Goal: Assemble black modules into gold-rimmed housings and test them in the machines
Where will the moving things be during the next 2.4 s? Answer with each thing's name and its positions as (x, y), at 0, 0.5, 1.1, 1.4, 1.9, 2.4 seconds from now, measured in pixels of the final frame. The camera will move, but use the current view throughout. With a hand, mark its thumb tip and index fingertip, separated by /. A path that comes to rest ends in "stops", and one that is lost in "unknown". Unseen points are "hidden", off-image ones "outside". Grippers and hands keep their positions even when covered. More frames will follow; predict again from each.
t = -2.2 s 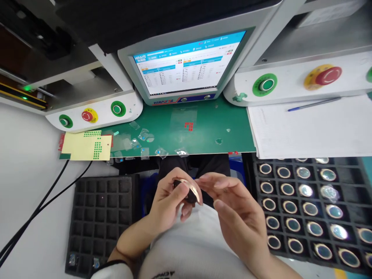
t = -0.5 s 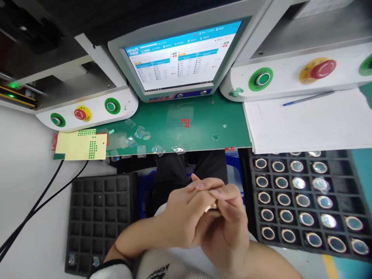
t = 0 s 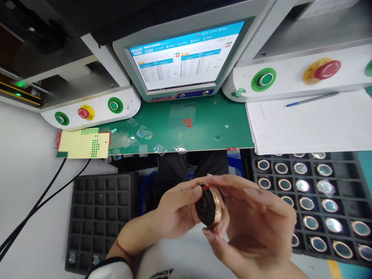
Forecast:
gold-rimmed black watch housing: (209, 206) (208, 211) (163, 128) hidden hidden hidden
left hand: (205, 185)/(217, 212) (206, 193)/(218, 205) (163, 127)/(164, 122) (164, 128)/(166, 123) (172, 135)/(175, 125) (172, 136)/(175, 124)
right hand: (208, 222)/(253, 193) (204, 230)/(235, 203) (185, 122)/(188, 124) (177, 125)/(180, 124) stops

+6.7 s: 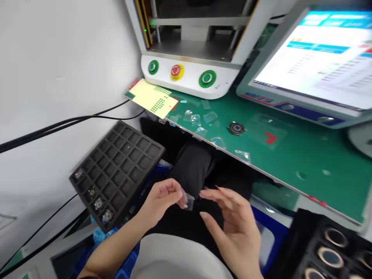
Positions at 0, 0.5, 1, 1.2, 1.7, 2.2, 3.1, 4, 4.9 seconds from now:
small clear plastic film: (189, 201) (210, 209) (212, 220) (211, 221) (211, 224) (208, 221) (214, 231) (219, 234) (223, 226)
left hand: (187, 190)/(179, 198) (217, 215)/(212, 209) (216, 222)/(222, 219) (214, 222)/(222, 223) (209, 223)/(220, 228) (205, 220)/(216, 221) (208, 226)/(223, 226) (216, 228)/(232, 230) (219, 222)/(234, 227)
right hand: (204, 209)/(218, 190) (221, 217)/(255, 201) (227, 220)/(259, 218) (227, 219)/(236, 213) (224, 225)/(233, 217) (231, 230)/(250, 227) (231, 223)/(245, 230) (236, 230)/(244, 241) (244, 228)/(261, 213)

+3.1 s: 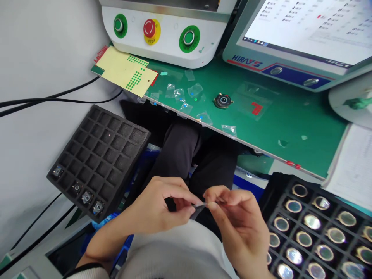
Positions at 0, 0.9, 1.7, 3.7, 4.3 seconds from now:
gold-rimmed black watch housing: (76, 187) (76, 187) (76, 187) (77, 179) (222, 246)
small clear plastic film: (199, 208) (204, 210) (208, 201) (252, 136) (252, 136)
left hand: (191, 208)/(205, 207) (198, 210)/(214, 209) (202, 203)/(216, 205) (91, 172)/(91, 174) (203, 236)/(232, 231)
right hand: (213, 202)/(227, 208) (218, 208)/(226, 221) (226, 206)/(243, 189) (191, 184)/(205, 166) (221, 218)/(238, 183)

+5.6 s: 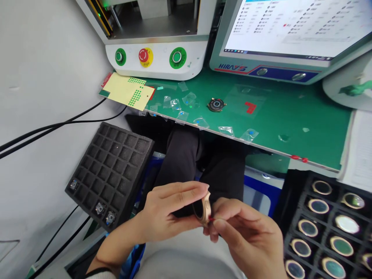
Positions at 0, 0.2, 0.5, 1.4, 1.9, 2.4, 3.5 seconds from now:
gold-rimmed black watch housing: (203, 209) (203, 208) (203, 207) (188, 194) (188, 202) (191, 207) (212, 215)
left hand: (211, 227)/(215, 189) (209, 224)/(215, 190) (207, 218)/(217, 192) (184, 186)/(200, 191) (191, 192)/(197, 202) (198, 203)/(205, 211) (217, 220)/(224, 224)
right hand: (211, 217)/(216, 226) (210, 217)/(216, 226) (211, 216)/(215, 225) (229, 191)/(231, 207) (213, 199)/(210, 199) (203, 204)/(198, 194) (225, 206)/(201, 195)

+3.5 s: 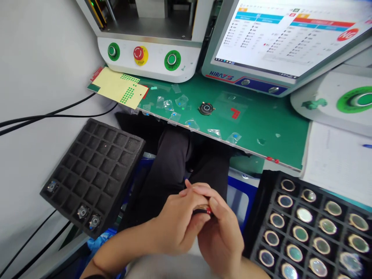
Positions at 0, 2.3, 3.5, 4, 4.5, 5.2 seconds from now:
gold-rimmed black watch housing: (206, 109) (208, 84) (219, 100) stops
gold-rimmed black watch housing: (202, 211) hidden (237, 107) stops
gold-rimmed watch with lit display: hidden outside hidden hidden (160, 60) (166, 85)
gold-rimmed watch with dark display: hidden hidden hidden hidden outside (309, 140)
left hand: (208, 215)/(213, 219) (221, 75)/(217, 84) unknown

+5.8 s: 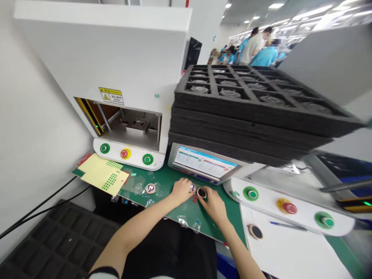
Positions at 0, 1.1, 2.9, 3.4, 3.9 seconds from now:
gold-rimmed black watch housing: (192, 188) (139, 125) hidden (138, 121) (139, 121)
left hand: (195, 190)/(191, 186) (140, 126)/(139, 123) unknown

